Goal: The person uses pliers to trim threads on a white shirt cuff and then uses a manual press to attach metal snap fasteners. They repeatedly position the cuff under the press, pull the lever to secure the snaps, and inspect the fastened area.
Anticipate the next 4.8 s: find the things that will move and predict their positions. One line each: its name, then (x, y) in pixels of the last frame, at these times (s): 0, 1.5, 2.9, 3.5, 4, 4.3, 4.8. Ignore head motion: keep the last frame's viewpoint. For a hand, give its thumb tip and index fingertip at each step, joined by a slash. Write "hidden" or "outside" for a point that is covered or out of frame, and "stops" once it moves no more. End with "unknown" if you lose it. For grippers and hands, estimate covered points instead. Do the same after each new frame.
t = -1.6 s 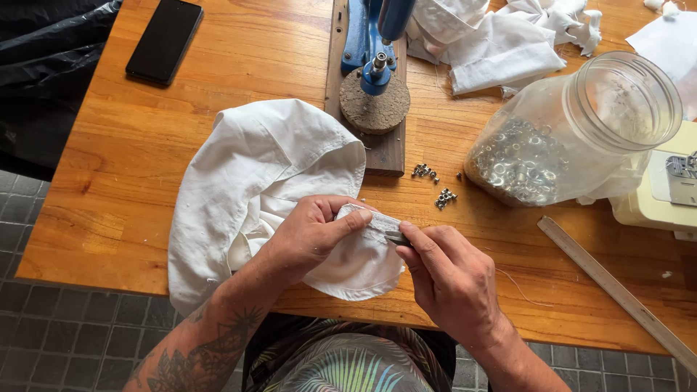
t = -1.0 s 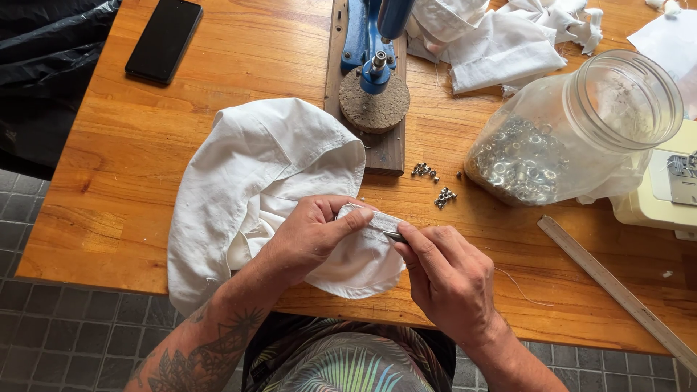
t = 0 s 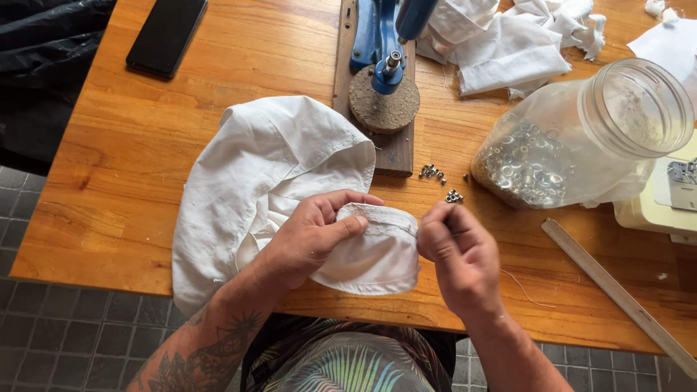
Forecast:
blue-handled thread snips: hidden (414, 234) (410, 236) (413, 248) (409, 237) (408, 241) (403, 240)
left hand: (365, 221)/(384, 199) (366, 220)/(380, 210) (362, 216)/(372, 212) (362, 217)/(373, 213) (363, 218)/(374, 214) (363, 218)/(375, 211) (368, 222)/(382, 209)
right hand: (428, 224)/(423, 235) (407, 239)/(412, 230) (407, 245)/(417, 231) (409, 261)/(415, 238) (412, 246)/(416, 231) (410, 251)/(416, 234) (400, 245)/(404, 230)

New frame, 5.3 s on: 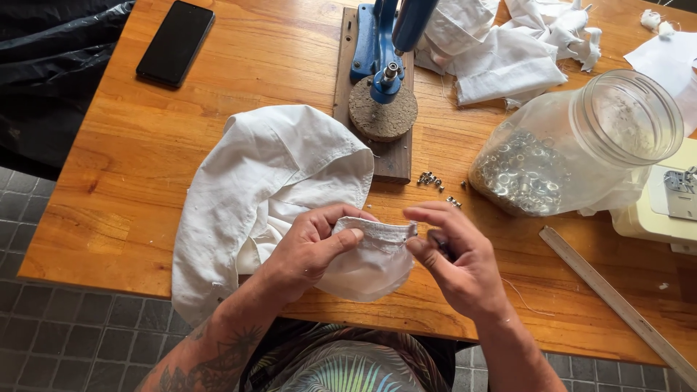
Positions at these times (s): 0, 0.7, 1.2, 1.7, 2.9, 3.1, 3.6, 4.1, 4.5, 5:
blue-handled thread snips: (439, 244) (434, 247) (429, 298) (435, 284) (396, 239) (394, 239) (391, 240) (389, 237) (387, 238) (391, 252)
left hand: (360, 232)/(375, 216) (381, 248)/(382, 225) (371, 268)/(382, 272) (388, 257)/(392, 246) (376, 229)/(382, 239) (376, 230)/(383, 241) (374, 231)/(378, 243) (375, 232)/(379, 239) (373, 228)/(376, 239) (369, 230)/(372, 223)
right hand: (409, 241)/(406, 213) (403, 243)/(406, 248) (426, 275)/(413, 267) (435, 263)/(418, 252) (396, 249)/(405, 238) (394, 250)/(406, 237) (391, 250)/(401, 237) (391, 242)/(404, 248) (390, 243)/(400, 249) (391, 266)/(398, 262)

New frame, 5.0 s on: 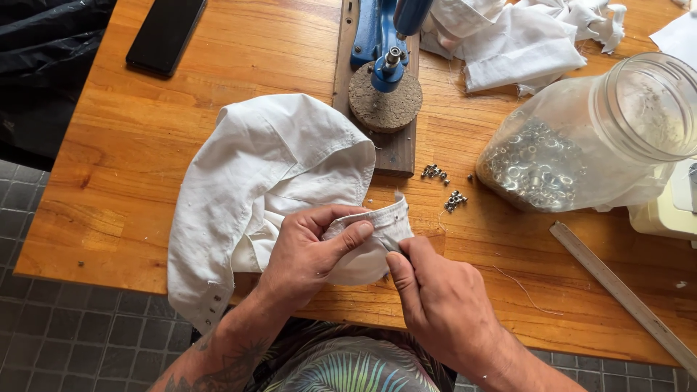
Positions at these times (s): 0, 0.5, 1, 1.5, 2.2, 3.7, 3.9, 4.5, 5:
blue-handled thread snips: (392, 249) (390, 241) (390, 242) (390, 241) (395, 239) (394, 241) (389, 237) (378, 233) (377, 232)
left hand: (370, 227)/(373, 219) (373, 233)/(375, 221) (376, 228)/(380, 226) (377, 228)/(382, 235) (369, 226)/(375, 231) (369, 226)/(377, 218) (369, 230)/(376, 218) (361, 225)/(367, 215) (361, 226)/(364, 217)
right hand: (392, 264)/(400, 259) (388, 253)/(406, 261) (397, 248)/(398, 269) (400, 245)/(407, 273) (399, 255)/(406, 264) (391, 257)/(404, 260) (387, 251)/(400, 251) (378, 247)/(389, 251) (374, 244)/(388, 257)

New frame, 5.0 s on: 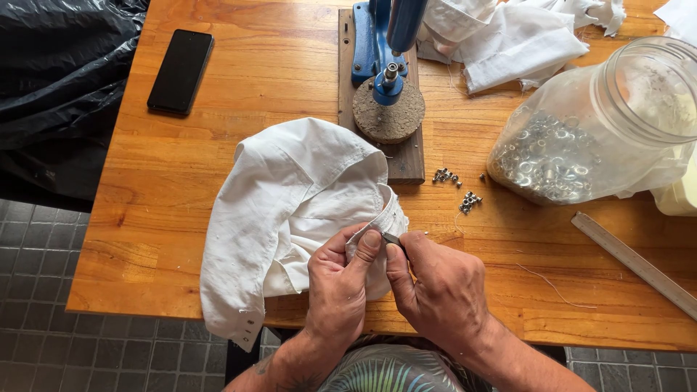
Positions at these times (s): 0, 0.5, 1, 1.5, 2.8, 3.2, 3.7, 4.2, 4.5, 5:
blue-handled thread snips: (393, 240) (408, 242) (407, 244) (404, 249) (427, 241) (443, 251) (443, 290) (427, 320) (428, 279) (406, 253)
left hand: (377, 236)/(380, 226) (382, 236)/(388, 234) (388, 236)/(390, 248) (389, 242)/(389, 253) (385, 242)/(389, 250) (381, 268)/(388, 261) (390, 246)/(379, 236) (391, 261)/(393, 275) (382, 250)/(385, 264) (386, 255)/(386, 267)
right hand: (392, 252)/(407, 263) (408, 255)/(415, 255) (407, 254)/(431, 262) (406, 256)/(427, 259) (419, 256)/(430, 245) (412, 252)/(413, 253) (419, 261)/(415, 255) (421, 283)/(413, 270) (417, 292)/(419, 257) (408, 266)/(412, 249)

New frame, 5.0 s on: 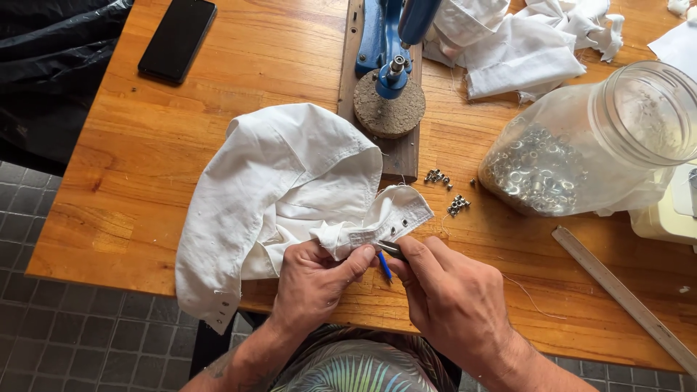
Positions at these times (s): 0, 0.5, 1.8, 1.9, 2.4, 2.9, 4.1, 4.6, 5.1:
right hand: (393, 263)/(399, 247) (391, 262)/(397, 255) (389, 262)/(394, 260) (389, 261)/(393, 260) (390, 262)/(391, 262) (391, 261)/(392, 263) (386, 263)/(404, 276) stops

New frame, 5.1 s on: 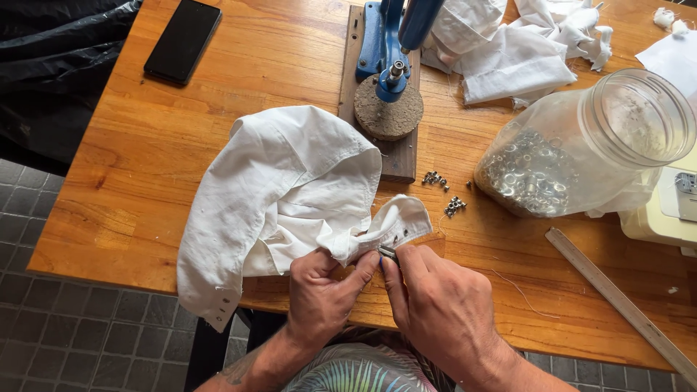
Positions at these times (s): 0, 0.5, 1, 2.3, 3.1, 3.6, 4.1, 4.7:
blue-handled thread snips: (389, 253) (385, 249) (385, 255) (448, 249) stops
left hand: (373, 255)/(370, 254) (372, 251)/(371, 240) (371, 252)/(376, 261) (339, 228)/(343, 219) (336, 234)/(341, 228) (347, 240)/(354, 234) (351, 241)/(354, 228) (365, 241)/(355, 226)
right hand: (386, 261)/(406, 278) (384, 261)/(399, 265) (390, 268)/(405, 275) (459, 211)/(462, 198) (456, 207)/(456, 204) (366, 235)/(365, 233) (362, 238)/(368, 240) (363, 237)/(359, 229)

